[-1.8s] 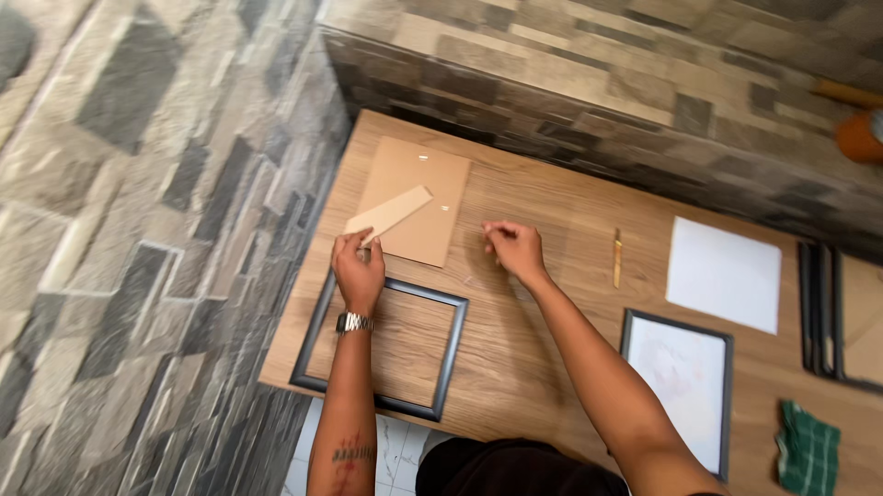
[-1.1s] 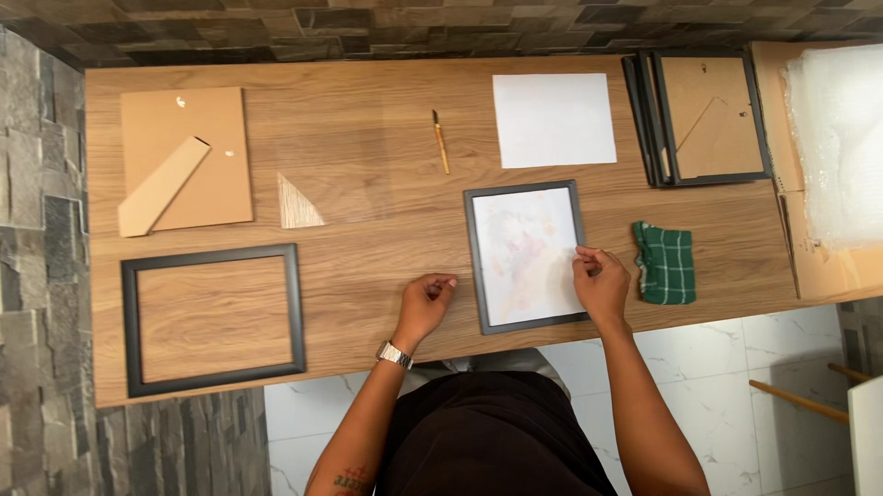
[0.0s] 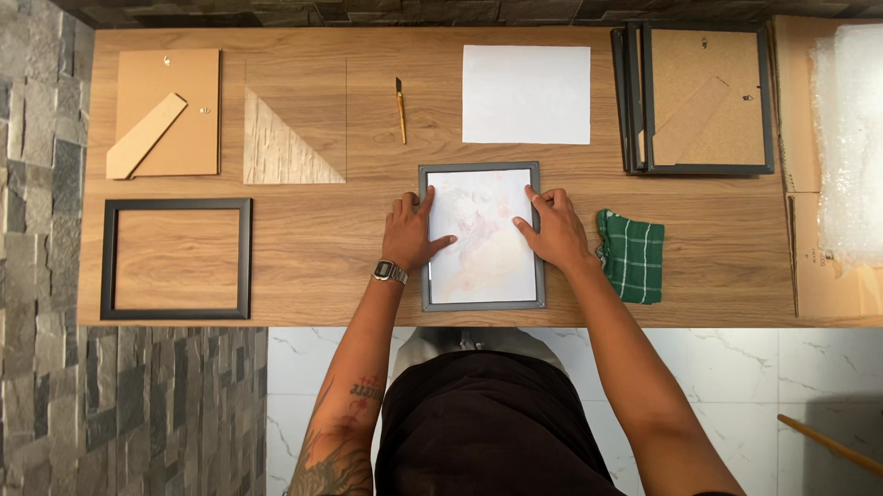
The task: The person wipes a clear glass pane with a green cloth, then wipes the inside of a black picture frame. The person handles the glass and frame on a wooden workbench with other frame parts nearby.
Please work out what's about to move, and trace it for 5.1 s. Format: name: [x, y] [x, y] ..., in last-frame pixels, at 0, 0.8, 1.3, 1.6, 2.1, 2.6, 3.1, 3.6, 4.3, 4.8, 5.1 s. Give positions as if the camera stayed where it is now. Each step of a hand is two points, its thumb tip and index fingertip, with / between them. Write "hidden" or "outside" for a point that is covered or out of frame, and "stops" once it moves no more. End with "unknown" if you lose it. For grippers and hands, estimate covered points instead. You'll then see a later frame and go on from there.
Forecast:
paper with faint colored print: [481, 236] [475, 234] [497, 200] [519, 136] [526, 112] [522, 89] [522, 83] [522, 91] [519, 98] stops
left hand: [457, 238]/[431, 189] [443, 225]/[411, 182] [446, 213]/[441, 200] [460, 200]/[459, 189] [464, 138]/[462, 119] [461, 124]/[458, 110] [479, 140]/[474, 117] [481, 152]/[473, 114] [423, 226]/[410, 210] [424, 226]/[415, 209] [419, 216]/[412, 200]
right hand: [519, 221]/[527, 190] [515, 220]/[530, 189] [543, 190]/[544, 190] [551, 173]/[556, 172] [576, 145]/[584, 144] [572, 133]/[579, 128] [572, 130]/[583, 114] [567, 141]/[588, 116] [542, 246]/[548, 228] stops

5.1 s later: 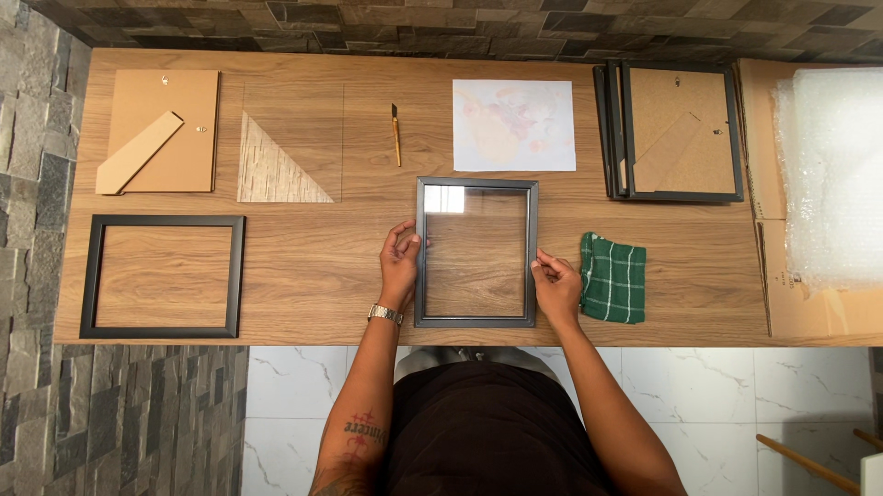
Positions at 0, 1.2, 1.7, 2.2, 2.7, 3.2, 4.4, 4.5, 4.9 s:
left hand: [417, 234]/[410, 217] [417, 233]/[419, 222] [418, 233]/[421, 222] [418, 232]/[421, 221] [419, 232]/[421, 221] [419, 231]/[421, 220] [426, 229]/[419, 216] [426, 229]/[417, 216] [422, 225]/[436, 220]
right hand: [534, 265]/[538, 248] [490, 208]/[491, 180] [475, 203]/[478, 189] [471, 194]/[475, 184] [460, 198]/[462, 188] [457, 193]/[458, 183] stops

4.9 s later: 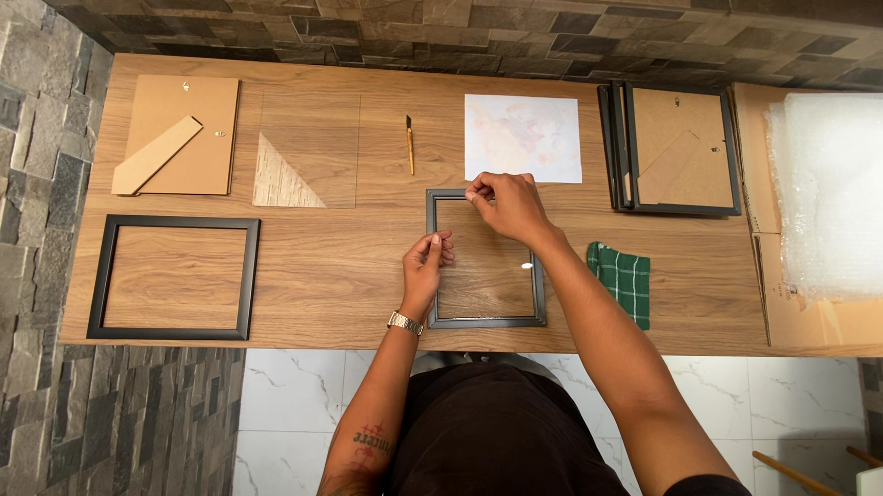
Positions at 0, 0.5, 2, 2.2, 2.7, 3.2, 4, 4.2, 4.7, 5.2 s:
clear glass pane: [488, 255] [494, 256] [548, 259] [548, 261] [506, 257] [495, 248] [515, 248] [516, 246] [511, 244] [519, 248]
green checked cloth: [620, 284] [620, 284] [620, 284] [620, 284] [613, 287] [632, 228] [496, 215] [499, 197] [497, 216] [481, 224]
left hand: [435, 235]/[448, 230] [435, 234]/[447, 232] [488, 264]/[492, 255] [483, 261]/[487, 253] [442, 249]/[450, 242] [430, 243]/[438, 235] [450, 247]/[462, 240] [453, 246]/[465, 239] [447, 250]/[460, 242] [448, 250]/[460, 245]
right hand: [471, 199]/[470, 196] [553, 259]/[550, 252] [606, 258]/[605, 252] [607, 259]/[605, 254] [606, 275]/[645, 267] [659, 207]/[667, 200] [471, 245]/[467, 222] [478, 225]/[480, 194] [492, 235]/[488, 212] [463, 244]/[469, 230]

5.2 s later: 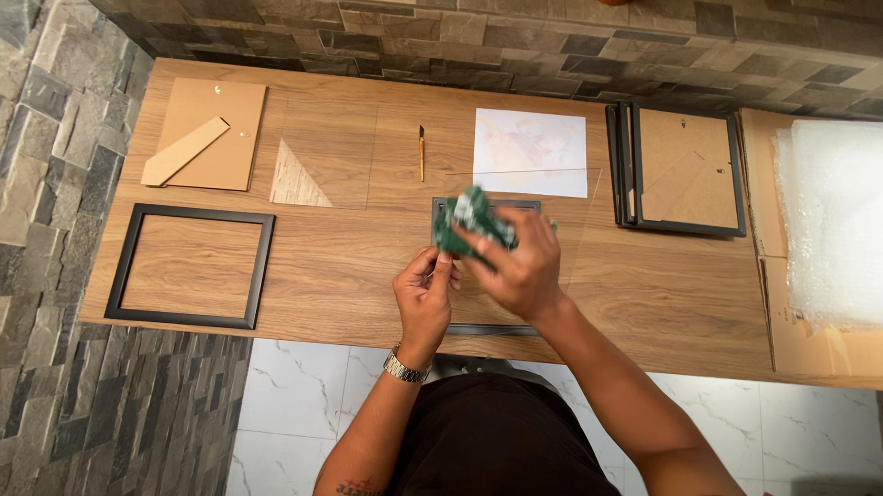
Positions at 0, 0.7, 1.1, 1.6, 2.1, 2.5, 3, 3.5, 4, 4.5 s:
clear glass pane: [513, 254] [522, 249] [516, 245] [509, 234] [509, 238] [504, 236] [503, 236] [505, 234] [514, 236] [506, 236]
green checked cloth: [476, 227] [489, 189] [477, 204] [514, 174] [475, 181] [479, 188] [508, 183] [533, 166] [507, 157] [465, 216]
left hand: [444, 252]/[456, 248] [451, 244]/[464, 238] [448, 243]/[459, 236] [430, 234]/[441, 225] [433, 233]/[444, 224] [428, 234]/[440, 226] [426, 234]/[438, 226] [428, 234]/[440, 226] [439, 233]/[449, 225] [429, 231]/[441, 223]
right hand: [459, 247]/[465, 234] [468, 210]/[474, 198] [462, 223]/[461, 208] [492, 191]/[499, 164] [451, 200]/[456, 175] [458, 205]/[460, 187] [486, 203]/[493, 177] [508, 184]/[519, 158] [486, 180]/[493, 152] [450, 241]/[448, 221]

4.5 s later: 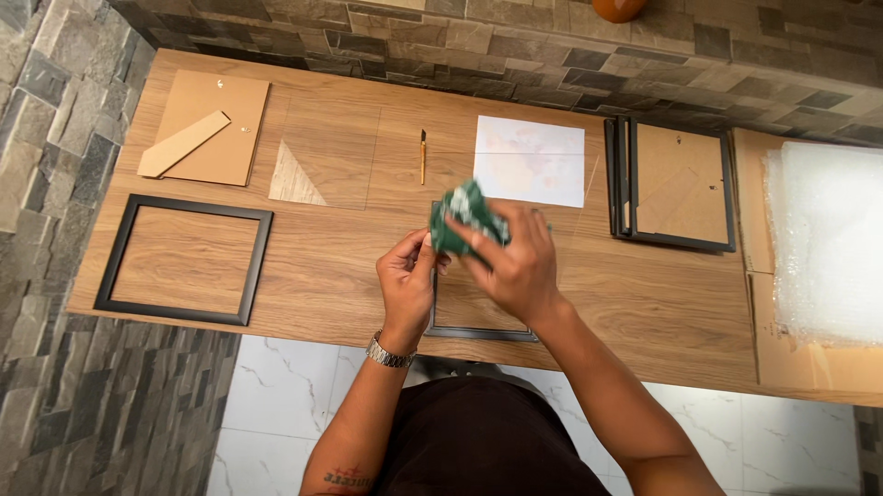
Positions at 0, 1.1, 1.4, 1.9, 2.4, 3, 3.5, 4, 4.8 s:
clear glass pane: [508, 242] [512, 223] [514, 216] [496, 194] [518, 213] [510, 238] [513, 241] [503, 245] [494, 220]
green checked cloth: [469, 222] [606, 169] [583, 178] [586, 199] [476, 198] [453, 255] [464, 256] [482, 263] [453, 303]
left hand: [432, 235]/[444, 227] [434, 216]/[447, 210] [433, 212]/[446, 206] [407, 199]/[421, 192] [437, 211]/[449, 201] [421, 219]/[448, 216] [440, 213]/[458, 212] [441, 216]/[454, 211] [416, 200]/[435, 190]
right hand: [453, 245]/[452, 226] [579, 183]/[589, 157] [561, 197]/[567, 175] [562, 211]/[572, 190] [463, 221]/[459, 206] [449, 280]/[453, 274] [460, 277]/[465, 273] [480, 285]/[478, 277] [450, 323]/[447, 315]

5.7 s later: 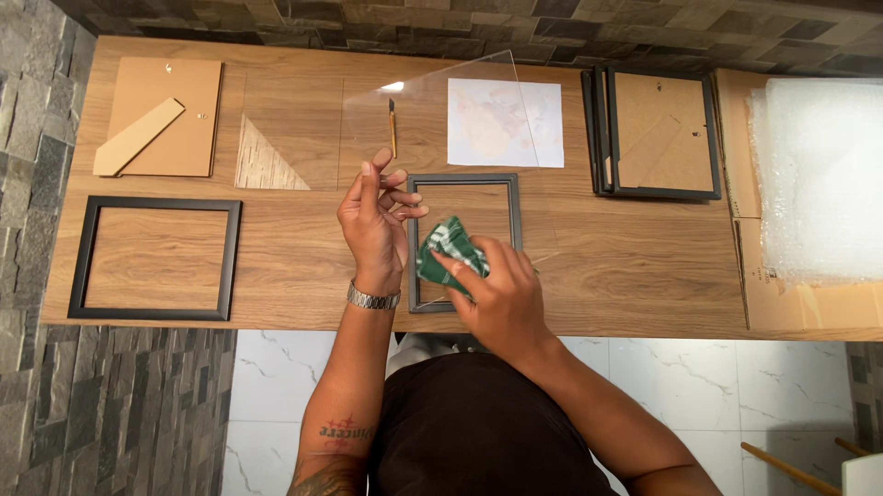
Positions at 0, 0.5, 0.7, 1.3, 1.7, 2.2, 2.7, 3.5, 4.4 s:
clear glass pane: [453, 176] [480, 200] [486, 214] [489, 209] [473, 197] [491, 194] [513, 201] [487, 249] [489, 234]
green checked cloth: [453, 255] [478, 189] [450, 205] [456, 165] [546, 139] [492, 199] [492, 186] [475, 260] [549, 221]
left hand: [365, 168]/[385, 154] [394, 190]/[415, 179] [409, 196]/[425, 187] [414, 191]/[432, 188] [395, 184]/[412, 177] [462, 209]/[463, 189] [531, 245]/[540, 220] [416, 163]/[402, 160] [419, 206]/[443, 188]
right hand: [446, 280]/[440, 260] [468, 220]/[464, 193] [443, 238]/[435, 210] [446, 190]/[438, 164] [526, 151]/[534, 126] [483, 202]/[479, 186] [531, 204]/[518, 185] [547, 232]/[508, 219] [595, 204]/[571, 191]

